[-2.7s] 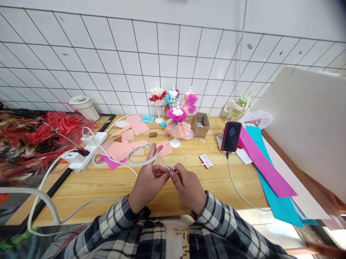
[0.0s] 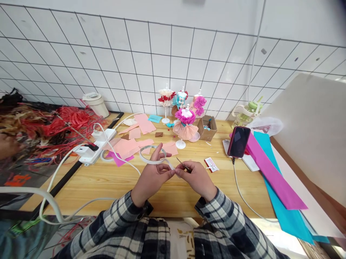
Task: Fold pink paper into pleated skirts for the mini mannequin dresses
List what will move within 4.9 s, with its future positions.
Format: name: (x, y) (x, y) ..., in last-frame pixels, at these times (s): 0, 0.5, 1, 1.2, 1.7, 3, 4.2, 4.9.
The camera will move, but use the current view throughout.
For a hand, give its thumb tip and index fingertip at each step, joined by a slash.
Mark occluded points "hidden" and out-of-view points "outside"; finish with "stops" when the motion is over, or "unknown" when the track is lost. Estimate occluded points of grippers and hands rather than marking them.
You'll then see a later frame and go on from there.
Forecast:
small black thread snips: (183, 167) (184, 170) (180, 174) (178, 173) (177, 174) (179, 176) (188, 161) (183, 165)
left hand: (165, 170)/(154, 142) (166, 177)/(156, 147) (164, 169)/(154, 144) (166, 168)/(152, 141) (166, 170)/(151, 142) (170, 177)/(155, 144) (170, 168)/(152, 141) (165, 166)/(152, 142)
right hand: (165, 169)/(166, 172) (166, 171)/(165, 172) (175, 175)/(171, 185) (173, 173)/(170, 184) (172, 173)/(170, 184) (170, 178)/(169, 186) (167, 162)/(166, 164) (165, 165)/(162, 166)

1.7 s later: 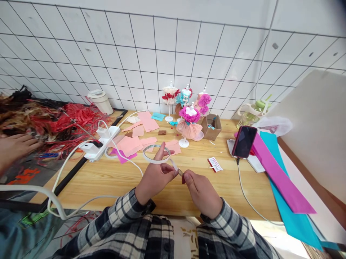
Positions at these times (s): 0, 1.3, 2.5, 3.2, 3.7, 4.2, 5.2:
small black thread snips: (181, 173) (182, 175) (192, 161) (187, 165) (197, 165) (182, 170) (180, 167)
left hand: (169, 169)/(155, 141) (173, 176)/(158, 143) (174, 167)/(156, 139) (168, 165)/(156, 140) (167, 164)/(151, 138) (169, 165)/(150, 138) (169, 166)/(154, 139)
right hand: (176, 172)/(174, 183) (174, 177)/(173, 185) (171, 161)/(170, 162) (169, 164)/(165, 164) (179, 162)/(176, 152) (177, 168)/(174, 177) (172, 167)/(170, 174)

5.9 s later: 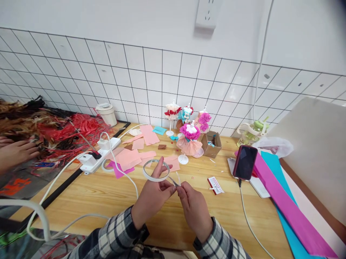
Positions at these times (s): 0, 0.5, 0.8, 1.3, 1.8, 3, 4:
white double-sided tape roll: (156, 170) (158, 171) (161, 171) (162, 176) (161, 176) stops
small black thread snips: (177, 186) (204, 181) (189, 189) (188, 190) (186, 190) (196, 187) (179, 188)
right hand: (168, 185)/(169, 195) (188, 182)/(191, 173) (171, 189)/(169, 180) (170, 188)/(168, 191) (168, 189)/(165, 192) (180, 185)/(175, 181) (171, 190)/(169, 194)

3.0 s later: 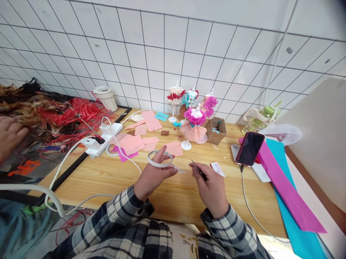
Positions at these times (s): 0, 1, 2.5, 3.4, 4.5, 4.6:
white double-sided tape roll: (160, 159) (162, 158) (163, 156) (165, 157) (166, 159) (168, 160)
small black thread snips: (200, 171) (182, 171) (186, 174) (181, 169) (215, 168) (201, 174)
left hand: (168, 167)/(157, 144) (170, 169)/(157, 142) (171, 168)/(154, 140) (172, 171)/(156, 141) (172, 175)/(157, 144) (174, 176)/(158, 144)
right hand: (183, 168)/(178, 165) (174, 173)/(172, 177) (180, 178)/(179, 190) (173, 172)/(173, 180) (191, 165)/(193, 166) (180, 170)/(179, 167)

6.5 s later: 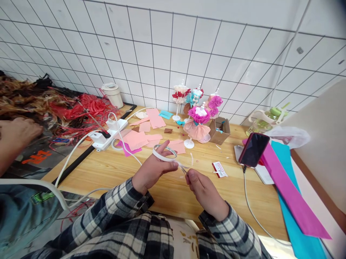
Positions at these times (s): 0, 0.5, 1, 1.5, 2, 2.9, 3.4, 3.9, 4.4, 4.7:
white double-sided tape roll: (164, 153) (159, 146) (165, 147) (187, 153) (185, 160) (180, 162) (171, 152) (165, 147) (164, 148) (162, 148)
small black thread snips: (184, 170) (185, 171) (205, 166) (195, 167) (200, 163) (198, 164) (202, 165) (196, 164) (184, 164) (183, 165)
left hand: (169, 162)/(159, 139) (166, 157)/(163, 151) (152, 173)/(165, 149) (172, 156)/(172, 158) (174, 163)/(172, 161) (172, 172)/(170, 162) (166, 159)/(164, 153) (163, 156)/(162, 148) (165, 160)/(163, 151) (163, 159)/(161, 150)
right hand: (180, 171)/(179, 184) (180, 171)/(179, 183) (185, 165)/(187, 164) (174, 166)/(181, 165) (179, 164)/(186, 164) (173, 166)/(185, 166) (177, 165)/(186, 165) (182, 165)/(185, 159) (176, 170)/(170, 163) (174, 168)/(171, 163)

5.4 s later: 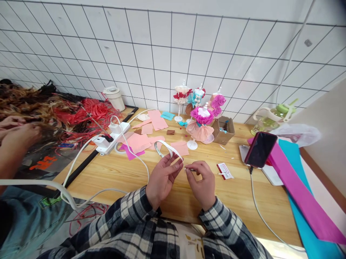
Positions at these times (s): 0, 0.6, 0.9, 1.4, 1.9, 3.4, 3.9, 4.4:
white double-sided tape roll: (164, 150) (173, 151) (177, 157) (187, 166) (186, 165) (189, 183) (174, 160) (159, 146)
left hand: (170, 164)/(164, 153) (178, 170)/(172, 157) (173, 171)/(167, 158) (182, 191)/(172, 184) (174, 171)/(169, 181) (175, 168)/(179, 186) (167, 157)/(172, 159) (159, 149)/(163, 151)
right hand: (178, 168)/(175, 167) (180, 169)/(176, 165) (188, 167)/(182, 164) (177, 167)/(174, 169) (182, 167)/(178, 169) (184, 167)/(181, 170) (190, 174)/(185, 175) (192, 178)/(187, 177)

